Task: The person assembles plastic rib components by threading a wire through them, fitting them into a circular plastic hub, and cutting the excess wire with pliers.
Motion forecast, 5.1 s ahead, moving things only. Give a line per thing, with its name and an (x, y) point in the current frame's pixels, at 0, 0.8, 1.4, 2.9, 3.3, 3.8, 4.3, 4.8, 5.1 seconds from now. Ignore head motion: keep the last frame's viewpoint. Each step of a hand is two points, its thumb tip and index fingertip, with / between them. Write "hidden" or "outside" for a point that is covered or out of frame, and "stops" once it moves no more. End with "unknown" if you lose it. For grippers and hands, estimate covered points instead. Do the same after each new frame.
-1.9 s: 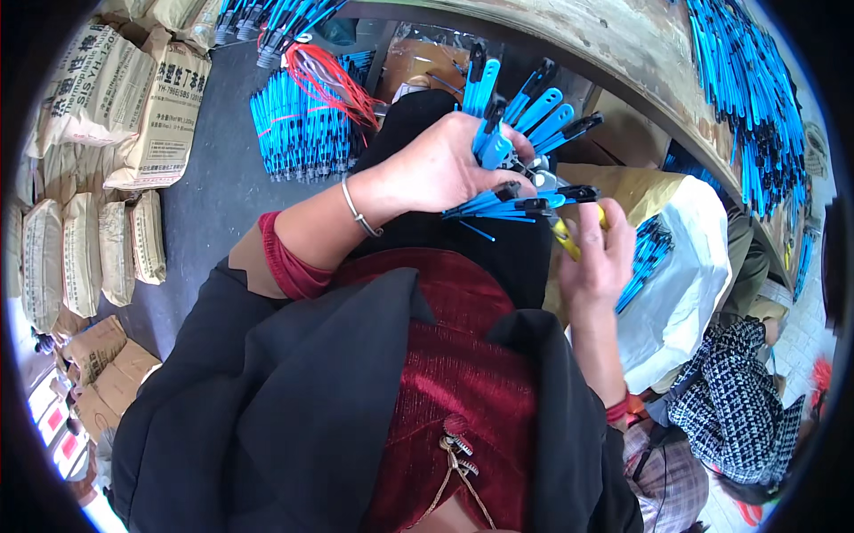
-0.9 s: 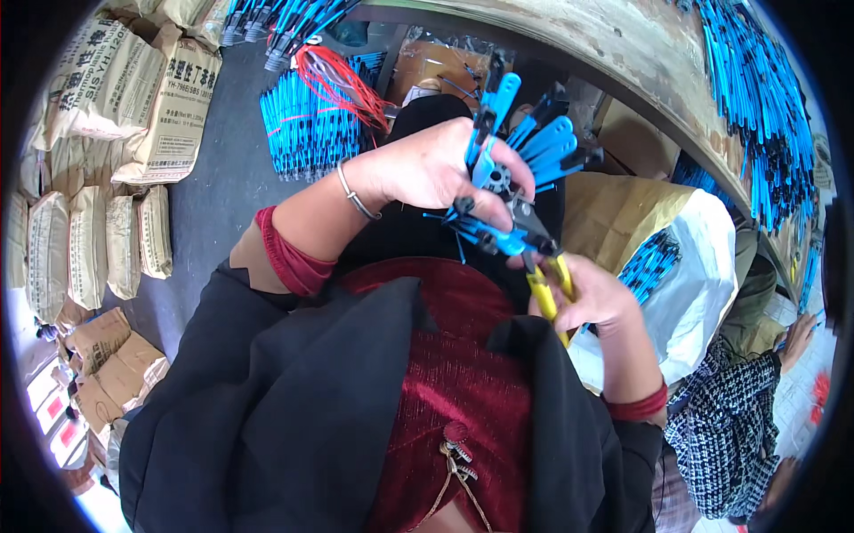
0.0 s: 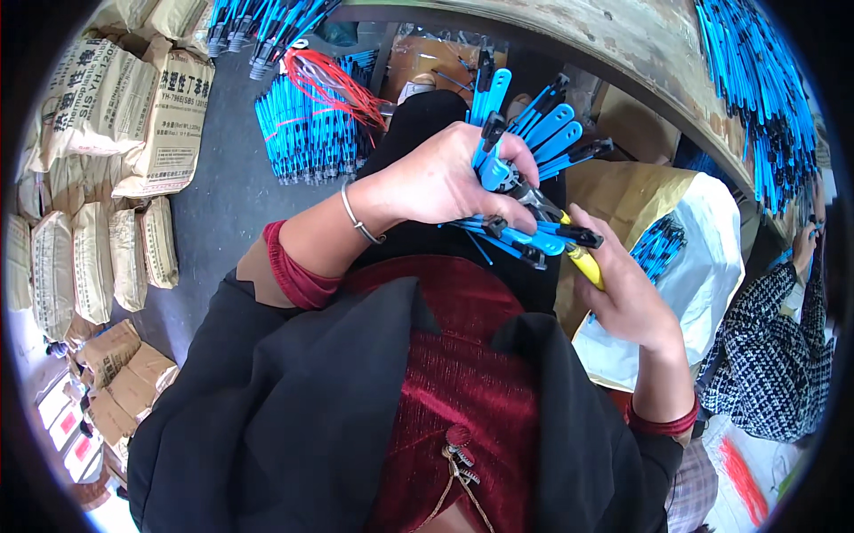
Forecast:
yellow-handled cutting pliers: (566, 235) (575, 232) (563, 228) (651, 17) (675, 26) stops
blue rib assembly with circular hub: (520, 167) (520, 174) (512, 159) outside outside outside hidden hidden hidden
left hand: (519, 229)/(527, 188) (517, 231)/(532, 195) (513, 209)/(522, 178) unknown
right hand: (575, 279)/(572, 208) (608, 263)/(597, 233) (570, 262)/(574, 265) (652, 46)/(677, 30) (585, 21)/outside outside outside (686, 19)/(686, 16) (696, 10)/(704, 18)

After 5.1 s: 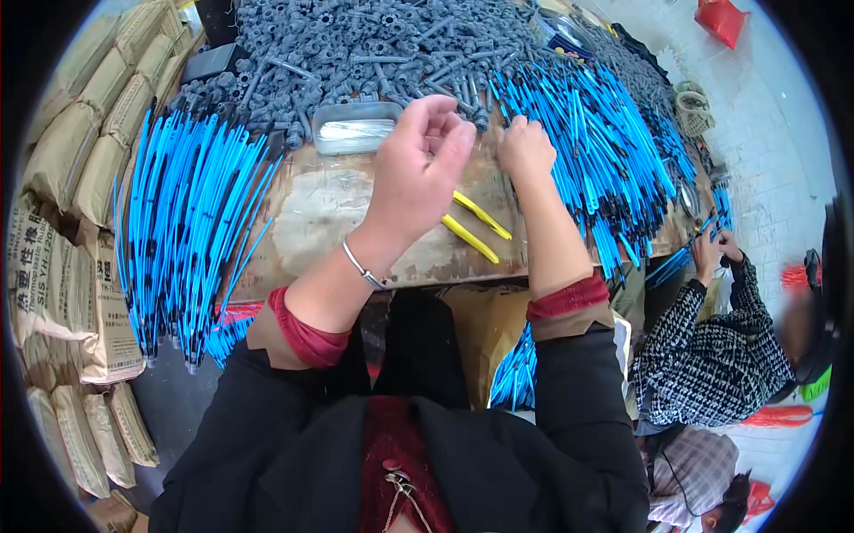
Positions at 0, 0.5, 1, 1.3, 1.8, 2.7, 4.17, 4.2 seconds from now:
bunch of loose blue ribs: hidden (583, 136) (451, 195) (454, 195) (454, 214) (450, 201) (452, 217) (447, 217)
left hand: (465, 132)/(454, 112) (411, 104)/(419, 104) (451, 140)/(465, 132) (463, 162)/(479, 167) (456, 140)/(467, 143) (461, 154)/(470, 153) (441, 156)/(454, 144) (428, 153)/(443, 140)
right hand: (508, 126)/(518, 126) (577, 117)/(561, 129) (515, 137)/(524, 146) (528, 131)/(539, 139) (582, 129)/(567, 141) (540, 128)/(548, 129) (499, 126)/(505, 127) (490, 124)/(496, 124)

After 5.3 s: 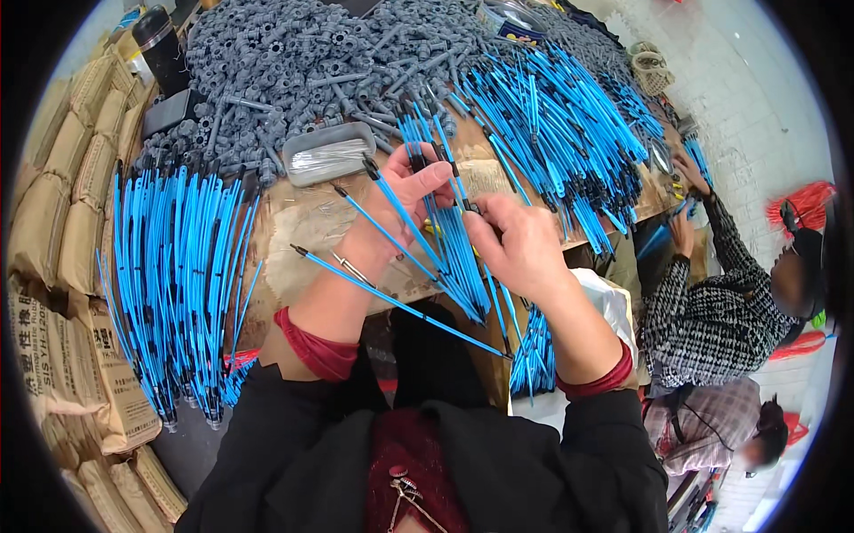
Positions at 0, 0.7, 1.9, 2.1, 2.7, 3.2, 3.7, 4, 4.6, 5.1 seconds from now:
bunch of loose blue ribs: (443, 220) (442, 219) (439, 224) (451, 220) (459, 213) (448, 198) (446, 203) (435, 208) (489, 260) (377, 286)
left hand: (433, 158)/(433, 156) (436, 171)/(440, 151) (413, 159)/(425, 155) (425, 154)/(437, 152) (446, 165)/(449, 154) (436, 158)/(447, 153) (441, 160)/(456, 158) (426, 154)/(441, 152) (506, 246)/(511, 214) (369, 237)/(377, 220)
right hand: (473, 218)/(481, 213) (472, 211)/(477, 203) (521, 88)/(521, 95) (565, 69)/(567, 80) (483, 227)/(496, 234) (534, 79)/(541, 79) (526, 67)/(529, 69) (542, 102)/(538, 123) (509, 299)/(507, 297) (523, 220)/(521, 209)

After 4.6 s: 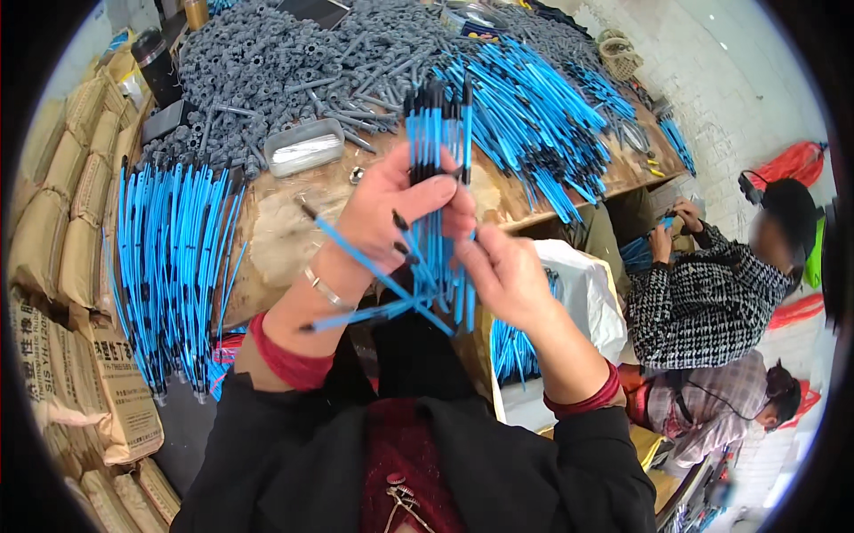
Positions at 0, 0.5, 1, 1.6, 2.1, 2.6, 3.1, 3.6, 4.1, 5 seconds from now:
yellow-handled cutting pliers: (406, 193) (406, 193) (406, 193) (406, 193) (406, 193) (406, 193) (406, 193) (406, 193) (392, 185) (341, 231)
bunch of loose blue ribs: (435, 207) (339, 241) (309, 271) (327, 274) (349, 272) (337, 318) (349, 356) (336, 303) (323, 292) (316, 302)
left hand: (440, 182)/(445, 159) (330, 194)/(337, 183) (317, 277)/(330, 266) (324, 265)/(334, 254) (335, 259)/(334, 237) (326, 293)/(328, 270) (361, 325)/(363, 307) (352, 296)/(354, 275) (329, 276)/(335, 267) (326, 282)/(333, 272)
right hand: (462, 247)/(464, 249) (475, 180)/(474, 172) (481, 60)/(481, 62) (472, 19)/(472, 14) (388, 295)/(370, 300) (394, 315)/(384, 310) (439, 307)/(426, 296) (343, 250)/(321, 215) (396, 188)/(395, 161) (328, 331)/(314, 316)

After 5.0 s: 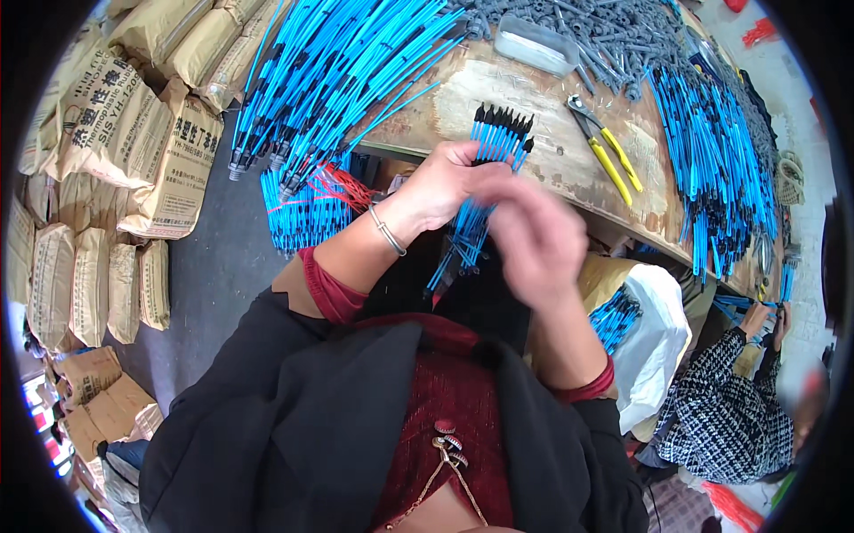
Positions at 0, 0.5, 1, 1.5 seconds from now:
bunch of loose blue ribs: (483, 180) (464, 219) (484, 174) (482, 166)
left hand: (508, 169)/(517, 165) (494, 196)/(504, 189) (502, 167)/(511, 164) (499, 167)/(511, 160)
right hand: (507, 208)/(499, 185) (476, 135)/(470, 102) (545, 49)/(548, 46) (570, 28)/(556, 24)

